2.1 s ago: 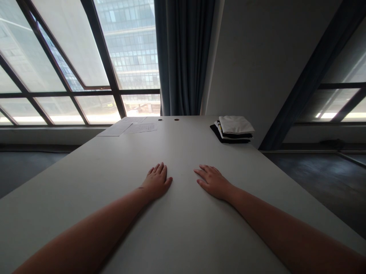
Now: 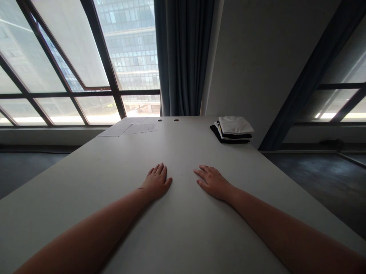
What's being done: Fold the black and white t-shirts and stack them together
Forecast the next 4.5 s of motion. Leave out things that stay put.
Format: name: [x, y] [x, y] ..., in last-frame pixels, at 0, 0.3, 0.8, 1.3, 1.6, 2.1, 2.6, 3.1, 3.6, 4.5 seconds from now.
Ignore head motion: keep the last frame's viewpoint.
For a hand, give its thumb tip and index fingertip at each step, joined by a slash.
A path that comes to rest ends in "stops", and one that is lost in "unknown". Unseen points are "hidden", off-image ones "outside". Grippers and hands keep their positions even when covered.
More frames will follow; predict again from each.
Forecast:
right hand: [198, 181]/[194, 171] [198, 181]/[194, 171] [198, 181]/[194, 171] [198, 181]/[194, 171] [198, 180]/[194, 171] [198, 180]/[194, 171] [198, 181]/[194, 171] [198, 181]/[194, 171] [198, 180]/[194, 171] [213, 148]/[218, 146]

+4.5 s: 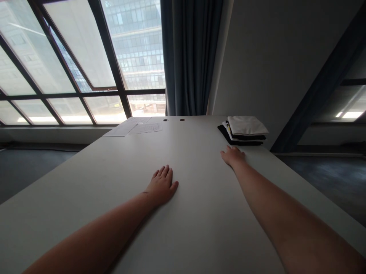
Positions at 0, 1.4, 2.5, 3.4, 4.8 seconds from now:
white t-shirt: [247, 126] [244, 126] [214, 172] [221, 173] [194, 173]
black t-shirt: [248, 138] [247, 138] [218, 202] [220, 201] [218, 161]
stack of folded black and white t-shirts: [238, 142] [226, 135] [184, 185] [190, 202] [201, 213]
left hand: [176, 182]/[172, 170] [176, 182]/[172, 170] [173, 172]/[176, 165] [187, 191]/[194, 186] [182, 183]/[181, 185]
right hand: [222, 150]/[227, 148] [231, 143]/[234, 144] [194, 213]/[197, 217] [190, 220]/[193, 221] [204, 186]/[198, 175]

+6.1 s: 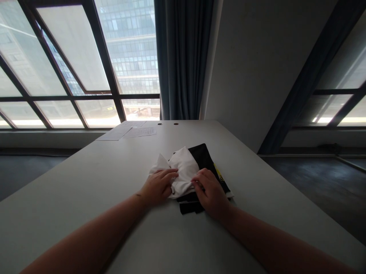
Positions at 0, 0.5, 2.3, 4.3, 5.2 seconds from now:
white t-shirt: [177, 170] [183, 173] [163, 156] [117, 168] [105, 157]
left hand: [168, 185]/[178, 174] [168, 177]/[167, 180] [133, 141]/[132, 142] [123, 166]/[117, 160] [117, 161]/[112, 161]
right hand: [196, 180]/[193, 184] [214, 162]/[213, 166] [205, 178]/[205, 181] [185, 200]/[178, 200] [185, 200]/[178, 200]

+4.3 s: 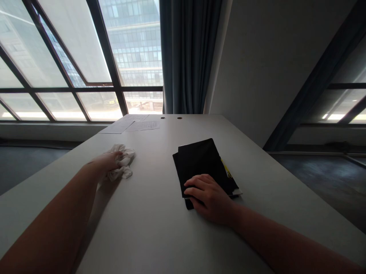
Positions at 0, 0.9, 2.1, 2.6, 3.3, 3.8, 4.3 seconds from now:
white t-shirt: [120, 161] [108, 150] [100, 140] [103, 145] stops
black t-shirt: [203, 164] [203, 164] [203, 164] [203, 165] [201, 166] [194, 168] [208, 163]
left hand: [126, 159]/[121, 154] [120, 154]/[115, 154] [117, 149]/[113, 145] [190, 205]/[197, 193] [177, 197]/[183, 177] [166, 185]/[166, 186] [169, 187]/[178, 178]
right hand: [192, 197]/[184, 196] [191, 197]/[185, 196] [198, 192]/[186, 187] [229, 183]/[224, 177] [203, 196]/[194, 185] [210, 183]/[201, 182] [256, 141]/[254, 137]

